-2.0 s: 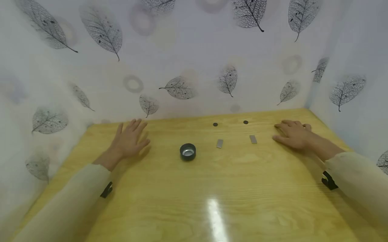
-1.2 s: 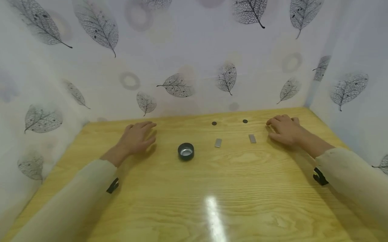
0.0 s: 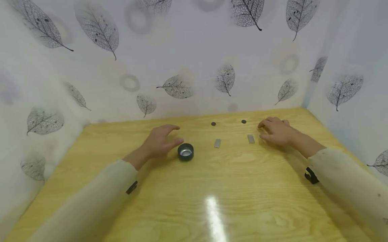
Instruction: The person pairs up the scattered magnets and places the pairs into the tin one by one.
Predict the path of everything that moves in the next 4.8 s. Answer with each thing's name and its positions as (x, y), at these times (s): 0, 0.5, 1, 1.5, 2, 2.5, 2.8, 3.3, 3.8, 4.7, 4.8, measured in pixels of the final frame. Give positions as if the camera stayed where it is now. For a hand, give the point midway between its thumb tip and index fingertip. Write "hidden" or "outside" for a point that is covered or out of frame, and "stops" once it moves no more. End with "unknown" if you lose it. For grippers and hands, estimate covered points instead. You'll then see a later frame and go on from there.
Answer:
rectangular silver magnet: (251, 139) (251, 139) (251, 139) (251, 139) (251, 138) (250, 137) (250, 137) (248, 137) (244, 136) (235, 137) (235, 137)
left hand: (180, 134) (194, 139) (195, 146) (201, 144) (208, 142) (214, 142) (217, 145) (212, 143) stops
right hand: (259, 131) (257, 131) (253, 133) (252, 139) (251, 138) (249, 139) (250, 139) (248, 140) (245, 139) (237, 139) (235, 140)

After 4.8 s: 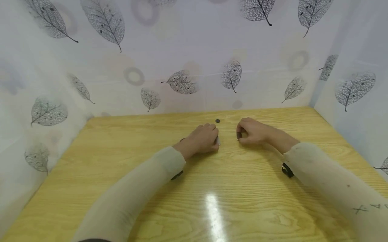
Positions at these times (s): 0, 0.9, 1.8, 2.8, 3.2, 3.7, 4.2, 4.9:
rectangular silver magnet: (239, 135) (232, 136) (227, 138) (222, 139) (221, 140) (224, 139) (222, 139) hidden
left hand: (215, 142) (215, 142) (215, 142) (214, 143) (207, 142) (196, 141) (184, 144) (184, 146)
right hand: (240, 138) (233, 138) (228, 139) (222, 141) (219, 143) (221, 144) (218, 142) (214, 140)

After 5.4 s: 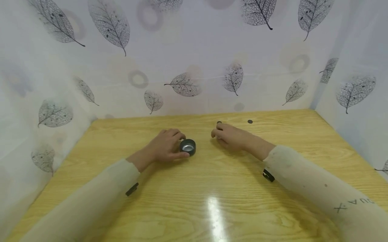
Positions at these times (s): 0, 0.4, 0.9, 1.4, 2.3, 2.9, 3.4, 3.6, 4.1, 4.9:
small round dark tin: (188, 147) (188, 148) (188, 147) (185, 148) (185, 146) (197, 142) (203, 142) stops
rectangular silver magnet: hidden hidden hidden (218, 134) (215, 133) (214, 135) (212, 138) stops
left hand: (187, 148) (186, 148) (187, 147) (185, 147) (184, 146) (196, 142) (201, 142) stops
right hand: (215, 138) (212, 136) (215, 133) (216, 130) (214, 131) (214, 135) (211, 139) (211, 140) stops

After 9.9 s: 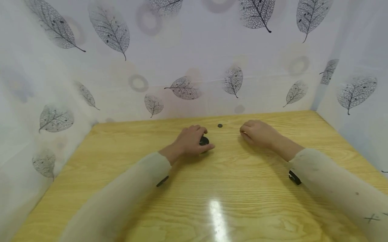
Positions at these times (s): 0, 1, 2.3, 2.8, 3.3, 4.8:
round black magnet: (250, 124) (250, 124) (251, 123) (250, 125) (248, 126) (229, 131)
round black magnet: (220, 126) (220, 126) hidden hidden hidden (225, 132)
left hand: (210, 139) (218, 136) (221, 129) (221, 129) (219, 132) (222, 133)
right hand: (241, 133) (256, 128) (249, 126) (249, 127) (246, 129) (228, 131)

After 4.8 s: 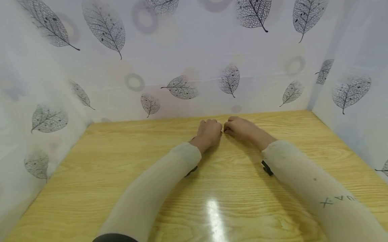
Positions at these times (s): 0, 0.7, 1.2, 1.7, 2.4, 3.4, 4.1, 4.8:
round black magnet: (226, 130) (224, 131) (222, 130) (221, 131) (222, 131) (220, 132) (218, 131) (210, 130)
round black magnet: (222, 132) (220, 133) (219, 132) (219, 133) (220, 132) (217, 133) (214, 133) (206, 132)
left hand: (219, 133) (214, 137) (207, 138) (196, 143) stops
right hand: (225, 131) (222, 132) (219, 133) (219, 132) (220, 131) (218, 134) (217, 132) (209, 132)

